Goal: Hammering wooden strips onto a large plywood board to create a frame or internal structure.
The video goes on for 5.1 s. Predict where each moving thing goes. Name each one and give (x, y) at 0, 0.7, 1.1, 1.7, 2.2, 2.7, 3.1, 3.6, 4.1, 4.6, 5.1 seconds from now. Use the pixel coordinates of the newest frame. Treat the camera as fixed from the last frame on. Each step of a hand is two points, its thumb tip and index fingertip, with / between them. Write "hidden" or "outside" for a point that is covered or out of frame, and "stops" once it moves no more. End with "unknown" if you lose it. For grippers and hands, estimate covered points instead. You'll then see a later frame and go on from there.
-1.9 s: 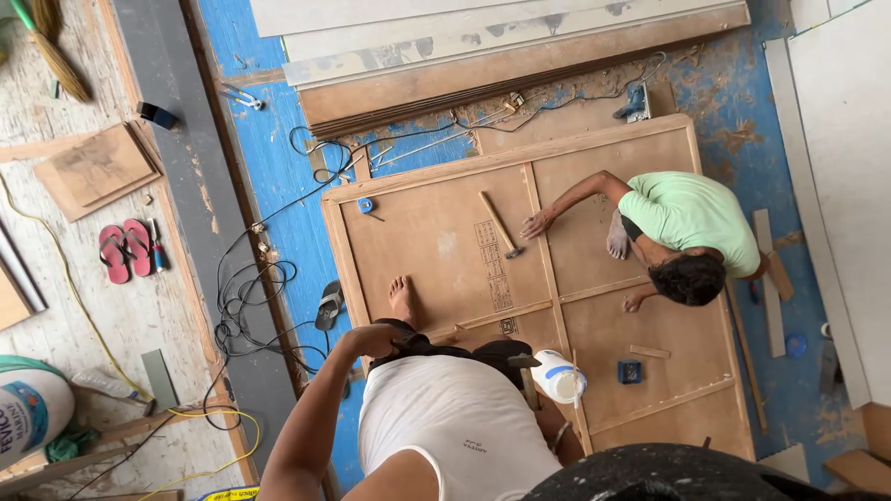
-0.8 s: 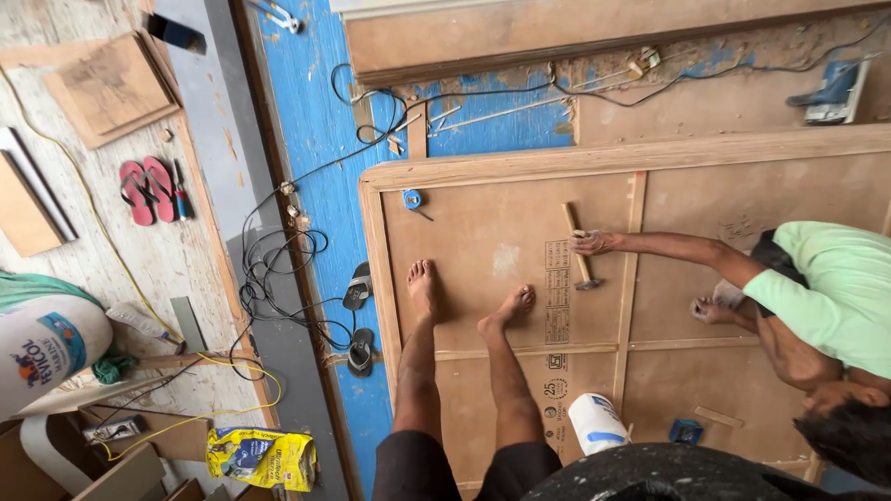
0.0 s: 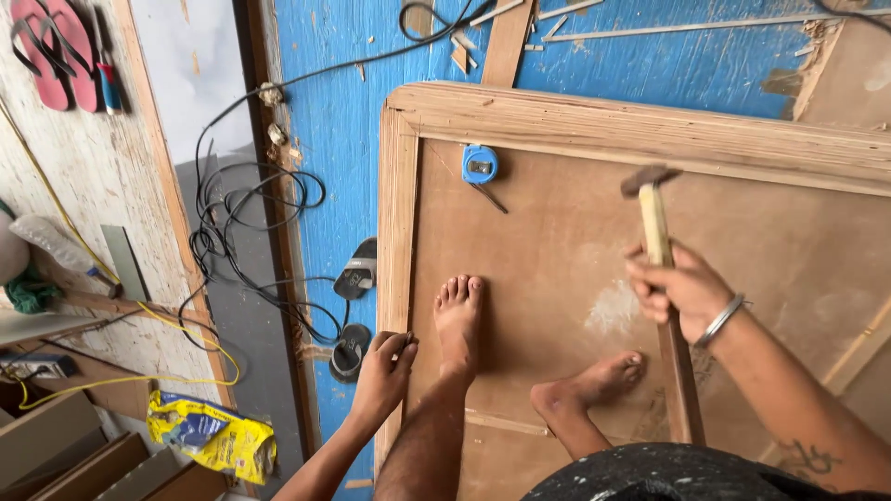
hammer with pale wooden handle: (663, 271) outside (705, 219) (523, 201) (548, 235) (558, 209) (506, 204) (481, 221) (484, 214) (517, 192) (561, 192)
small metal nail punch: (409, 338) (539, 185) (553, 142) (428, 114) (389, 126) (403, 125) (407, 125) (418, 127) (420, 124) (393, 124) (481, 131)
blue tape measure: (479, 164) (531, 210) (560, 291) stops
left hand: (410, 346)/(408, 338) (524, 192)/(528, 181) (552, 149)/(550, 143) (428, 123)/(429, 114) (392, 129)/(389, 119) (407, 135)/(405, 121) (406, 141)/(409, 125) (411, 142)/(417, 124) (412, 142)/(418, 120) (396, 135)/(396, 121) (472, 140)/(479, 121)
right hand: (632, 271)/(626, 264) outside/(854, 195) (695, 220)/(681, 233) (531, 229)/(543, 208) (554, 258)/(568, 241) (553, 238)/(559, 233) (508, 232)/(522, 195) (477, 235)/(472, 231) (475, 231)/(470, 222) (514, 235)/(522, 209) (554, 231)/(569, 205)

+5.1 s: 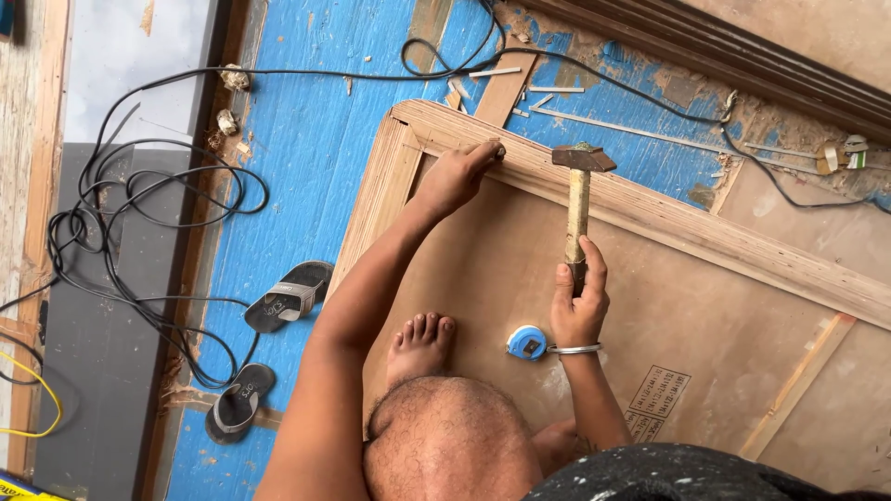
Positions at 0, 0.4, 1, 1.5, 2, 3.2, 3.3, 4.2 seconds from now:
hammer with pale wooden handle: (578, 225) (557, 225) (540, 206) (553, 225) (663, 282) (668, 279) (651, 273) (743, 307)
small metal nail punch: (498, 153) (498, 151) (495, 151) (478, 142) (588, 169) (587, 183) (586, 183) (672, 207)
left hand: (486, 161)/(500, 143) (483, 158)/(499, 143) (480, 165)/(497, 145) (478, 155)/(488, 140) (573, 178)/(593, 167) (564, 184)/(594, 175) (563, 183)/(592, 172) (663, 208)/(683, 200)
right hand: (563, 264)/(585, 239) (552, 264)/(570, 236) (541, 253)/(553, 221) (548, 268)/(564, 239) (635, 310)/(668, 295) (632, 299)/(669, 287) (625, 294)/(661, 281) (698, 330)/(740, 326)

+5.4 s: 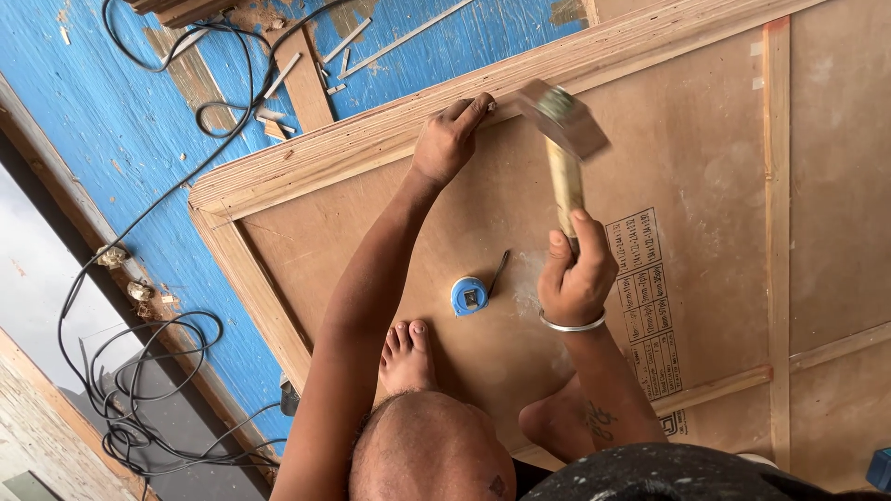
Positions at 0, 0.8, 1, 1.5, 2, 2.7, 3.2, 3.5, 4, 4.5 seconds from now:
hammer with pale wooden handle: (567, 181) (732, 307) (702, 208) (701, 175) (685, 172) (748, 125) (740, 138) (759, 134) (803, 90) (832, 57)
small metal nail punch: (491, 106) (514, 188) (542, 176) (586, 62) (588, 61) (593, 66) (623, 40) (707, 18) stops
left hand: (475, 117)/(489, 93) (479, 155)/(536, 145) (502, 164)/(551, 164) (581, 63)/(587, 54) (573, 73)/(593, 54) (571, 77)/(599, 53) (612, 32)/(626, 30) (691, 25)/(708, 14) (687, 28)/(717, 9) (683, 30)/(715, 7)
right hand: (549, 223)/(571, 198) (766, 370)/(749, 309) (716, 259)/(729, 216) (705, 219)/(719, 188) (689, 211)/(702, 181) (721, 166)/(783, 135) (725, 184)/(757, 154) (741, 180)/(770, 152) (786, 143)/(826, 111) (811, 120)/(865, 78)

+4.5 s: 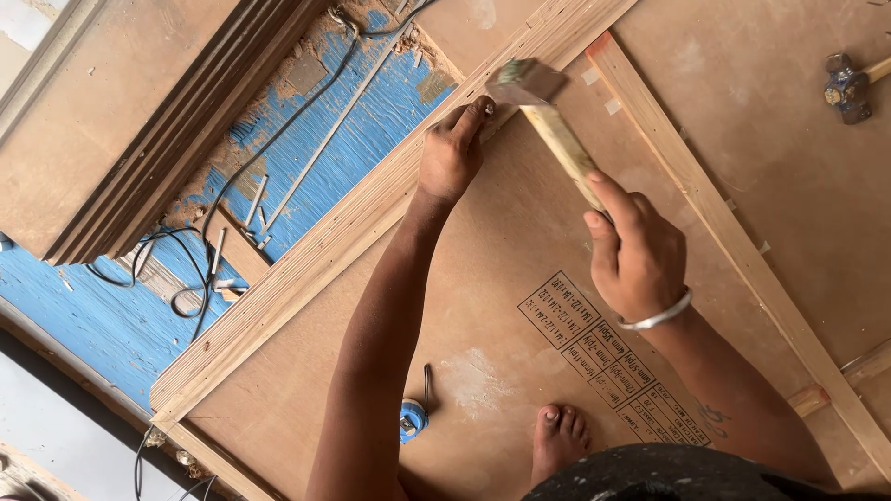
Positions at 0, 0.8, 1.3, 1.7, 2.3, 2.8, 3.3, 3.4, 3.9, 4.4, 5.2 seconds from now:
hammer with pale wooden handle: (565, 150) (655, 165) (666, 174) (669, 163) (663, 63) (656, 80) (740, 150) (737, 154) (709, 150) (699, 102) (746, 175)
small metal nail punch: (489, 109) (526, 51) outside outside (578, 10) (587, 23) (596, 36) outside (633, 36) (614, 47) (660, 109)
left hand: (476, 121)/(486, 96) (526, 61)/(532, 53) (579, 15)/outside (578, 15)/outside (565, 27)/outside (576, 26)/outside (571, 13)/(594, 4) outside (625, 46)/(639, 29) (607, 56)/(630, 35) (644, 97)/(661, 88)
right hand: (588, 210)/(598, 171) (652, 222)/(673, 186) (663, 228)/(687, 193) (666, 215)/(691, 178) (671, 139)/(692, 84) (666, 153)/(686, 99) (719, 210)/(759, 176) (716, 214)/(753, 179) (698, 207)/(729, 171) (695, 168)/(727, 121) (727, 232)/(765, 198)

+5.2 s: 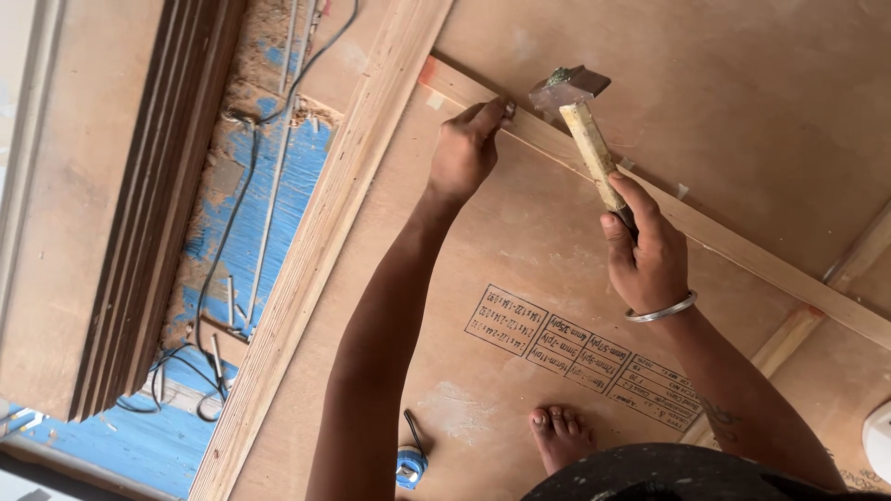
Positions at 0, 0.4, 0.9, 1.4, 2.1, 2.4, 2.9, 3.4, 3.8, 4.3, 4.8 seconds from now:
hammer with pale wooden handle: (594, 156) (591, 169) (647, 192) (645, 181) (706, 279) (696, 315) (691, 270) (705, 315) (689, 269) (782, 410) (756, 399)
small metal nail punch: (508, 111) (524, 106) (524, 110) (526, 113) (579, 137) (583, 140) (582, 150) (584, 156) (564, 148) (686, 199) (695, 206)
left hand: (489, 107)/(499, 93) (512, 119)/(525, 94) (508, 119)/(525, 93) (509, 118)/(526, 96) (567, 141)/(581, 127) (578, 145)/(592, 129) (569, 155)/(588, 135) (566, 159)/(586, 142) (560, 156)/(575, 145) (672, 195)/(699, 190) (674, 208)/(705, 197)
right hand: (603, 214)/(617, 173) (602, 225)/(614, 186) (629, 232)/(653, 205) (638, 226)/(662, 203) (704, 339)/(728, 301) (694, 368)/(718, 334) (674, 316)/(711, 295) (667, 313)/(693, 298) (682, 322)/(710, 294) (753, 454)/(798, 436) (737, 447)/(774, 424)

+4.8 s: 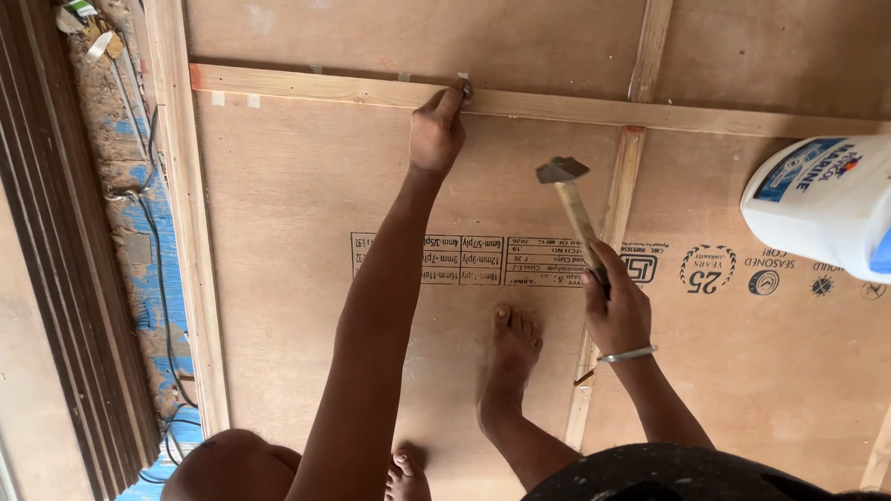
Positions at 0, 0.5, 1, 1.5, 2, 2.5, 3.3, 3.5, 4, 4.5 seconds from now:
hammer with pale wooden handle: (581, 227) (549, 174) (541, 175) (600, 188) (651, 208) (686, 172) (659, 158) (661, 161) (647, 152) (615, 140)
small metal nail punch: (466, 90) (464, 97) (467, 103) (494, 89) (581, 82) (578, 87) (602, 129) (578, 89) (564, 91) hidden
left hand: (455, 101)/(465, 78) (451, 106)/(462, 85) (452, 111)/(464, 89) (481, 88)/(493, 77) (572, 90)/(584, 72) (572, 92)/(581, 77) (568, 103)/(586, 98) (571, 94)/(585, 85) (552, 100)/(572, 80) (551, 107)/(563, 91)
right hand: (585, 274)/(599, 240) (543, 203)/(554, 179) (536, 202)/(545, 173) (593, 234)/(615, 203) (641, 250)/(668, 222) (662, 213)/(697, 189) (648, 212)/(680, 182) (649, 215)/(678, 187) (638, 206)/(665, 175) (628, 193)/(636, 148)

